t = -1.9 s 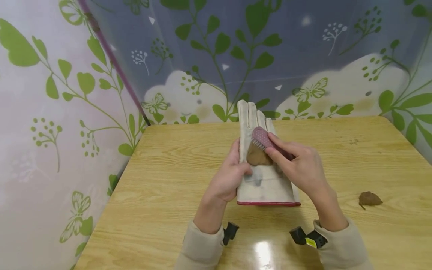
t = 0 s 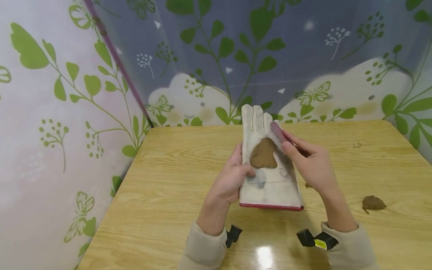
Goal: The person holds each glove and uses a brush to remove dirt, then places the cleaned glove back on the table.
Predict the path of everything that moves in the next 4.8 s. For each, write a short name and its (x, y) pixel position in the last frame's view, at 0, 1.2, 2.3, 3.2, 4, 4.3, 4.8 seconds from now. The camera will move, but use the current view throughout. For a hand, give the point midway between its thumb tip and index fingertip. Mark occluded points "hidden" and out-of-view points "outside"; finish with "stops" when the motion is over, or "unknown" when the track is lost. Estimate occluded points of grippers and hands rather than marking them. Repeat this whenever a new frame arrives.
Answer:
white work glove with red cuff trim: (267, 160) (259, 157) (259, 155) (263, 158) (257, 154) (255, 156) (260, 156)
purple scrub brush: (285, 140) (283, 140) (279, 148) (283, 155) (281, 157) (280, 158) (299, 156)
lump of brown mud: (263, 154) (257, 151) (256, 150) (256, 153) (253, 148) (250, 150) (257, 150)
left hand: (252, 153) (245, 150) (244, 149) (248, 151) (241, 147) stops
right hand: (282, 138) (279, 142) (278, 144) (281, 156) unknown

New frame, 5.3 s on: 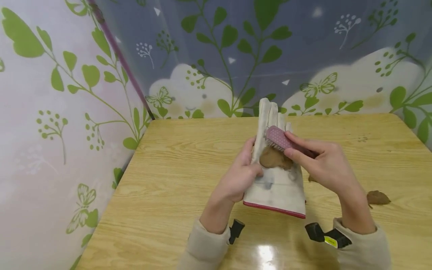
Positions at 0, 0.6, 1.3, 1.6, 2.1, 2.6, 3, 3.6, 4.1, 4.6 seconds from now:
white work glove with red cuff trim: (275, 160) (268, 149) (258, 147) (259, 147) (257, 147) (244, 141) (260, 146) (243, 139) (258, 138) (263, 140)
purple scrub brush: (286, 143) (270, 154) (271, 156) (281, 144) (275, 155) (270, 159) (268, 146) (274, 147) (274, 139) (298, 129)
lump of brown mud: (274, 157) (270, 137) (258, 138) (258, 143) (257, 137) (247, 135) (263, 140) (249, 133) (274, 123) (269, 132)
left hand: (260, 152) (251, 144) (243, 142) (245, 142) (241, 141) (231, 138) (242, 140) (230, 135) (245, 138) (242, 138)
right hand: (284, 143) (273, 151) (267, 158) (273, 149) (270, 155) (265, 158) (266, 150) (268, 151) (270, 142) (294, 131)

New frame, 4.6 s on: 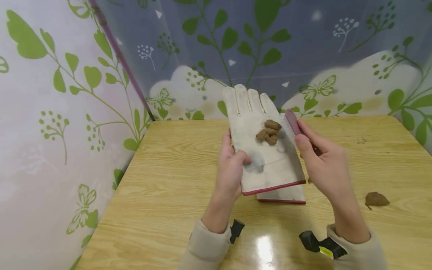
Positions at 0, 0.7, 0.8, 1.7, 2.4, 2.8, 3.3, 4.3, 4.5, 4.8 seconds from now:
white work glove with red cuff trim: (263, 141) (236, 137) (237, 137) (248, 139) (254, 141) (261, 142) (277, 152) (284, 160) stops
purple scrub brush: (297, 130) (265, 150) (278, 142) (266, 152) (279, 149) (276, 146) (293, 133) (286, 136) (293, 131) (295, 131)
lump of brown mud: (269, 133) (242, 132) (242, 132) (247, 141) (253, 139) (254, 139) (276, 141) (279, 151) (283, 148) (283, 147)
left hand: (242, 139) (221, 135) (222, 135) (235, 137) (238, 137) (248, 140) (264, 150) (271, 153) stops
right hand: (293, 132) (265, 148) (273, 144) (264, 152) (277, 148) (273, 149) (288, 135) (284, 137) (288, 133) (292, 133)

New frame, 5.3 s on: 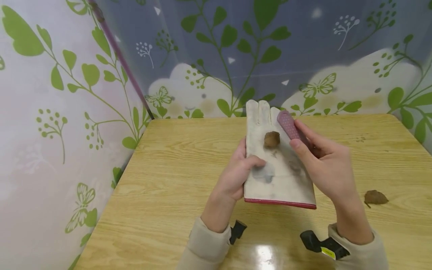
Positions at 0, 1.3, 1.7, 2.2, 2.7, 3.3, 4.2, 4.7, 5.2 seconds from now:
white work glove with red cuff trim: (275, 154) (267, 145) (267, 142) (261, 138) (264, 143) (265, 145) (261, 145) (263, 147) (264, 148)
purple scrub brush: (294, 131) (279, 145) (282, 145) (286, 143) (285, 135) (280, 142) (275, 140) (285, 135) (281, 137)
lump of brown mud: (272, 140) (261, 134) (262, 134) (261, 134) (261, 135) (258, 135) (255, 135) (262, 135) (262, 136)
left hand: (260, 146) (251, 141) (250, 139) (245, 139) (247, 141) (246, 140) (244, 140) (247, 141) (248, 142)
right hand: (287, 136) (279, 143) (282, 144) (285, 143) (281, 138) (282, 141) (276, 141) (283, 135) (279, 139)

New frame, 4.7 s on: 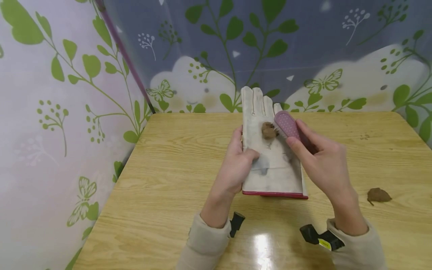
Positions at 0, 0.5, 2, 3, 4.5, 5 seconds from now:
white work glove with red cuff trim: (269, 144) (270, 144) (273, 146) (271, 146) (265, 142) (259, 140)
purple scrub brush: (292, 132) (288, 133) (296, 129) (286, 136) (299, 133) (275, 147)
lump of brown mud: (269, 131) (269, 132) (273, 133) (269, 136) (267, 128) (259, 128)
left hand: (253, 137) (253, 138) (256, 139) (256, 139) (250, 136) (245, 134)
right hand: (290, 132) (286, 136) (292, 130) (285, 138) (294, 133) (275, 147)

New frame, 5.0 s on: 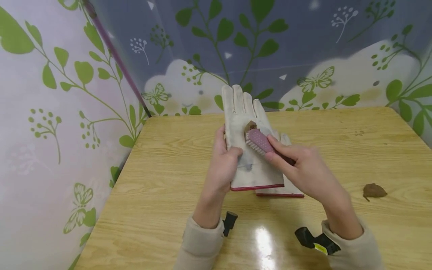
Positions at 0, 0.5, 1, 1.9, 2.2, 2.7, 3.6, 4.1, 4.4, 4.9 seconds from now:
white work glove with red cuff trim: (251, 140) (257, 142) (242, 136) (271, 144) (247, 134) (265, 137) (257, 138) (269, 140) stops
purple scrub brush: (266, 146) (297, 131) (254, 152) (274, 133) (255, 151) (266, 136) (262, 142) (268, 137) (269, 136) (286, 140)
lump of brown mud: (250, 128) (258, 136) (241, 132) (266, 135) (247, 134) (260, 133) (249, 138) (261, 139) (257, 135) (260, 132)
left hand: (237, 135) (241, 136) (228, 131) (256, 136) (237, 129) (255, 131) (242, 130) (253, 134) (250, 136) (250, 136)
right hand: (266, 146) (286, 137) (256, 150) (270, 134) (255, 151) (266, 146) (262, 152) (265, 138) (267, 134) (284, 137)

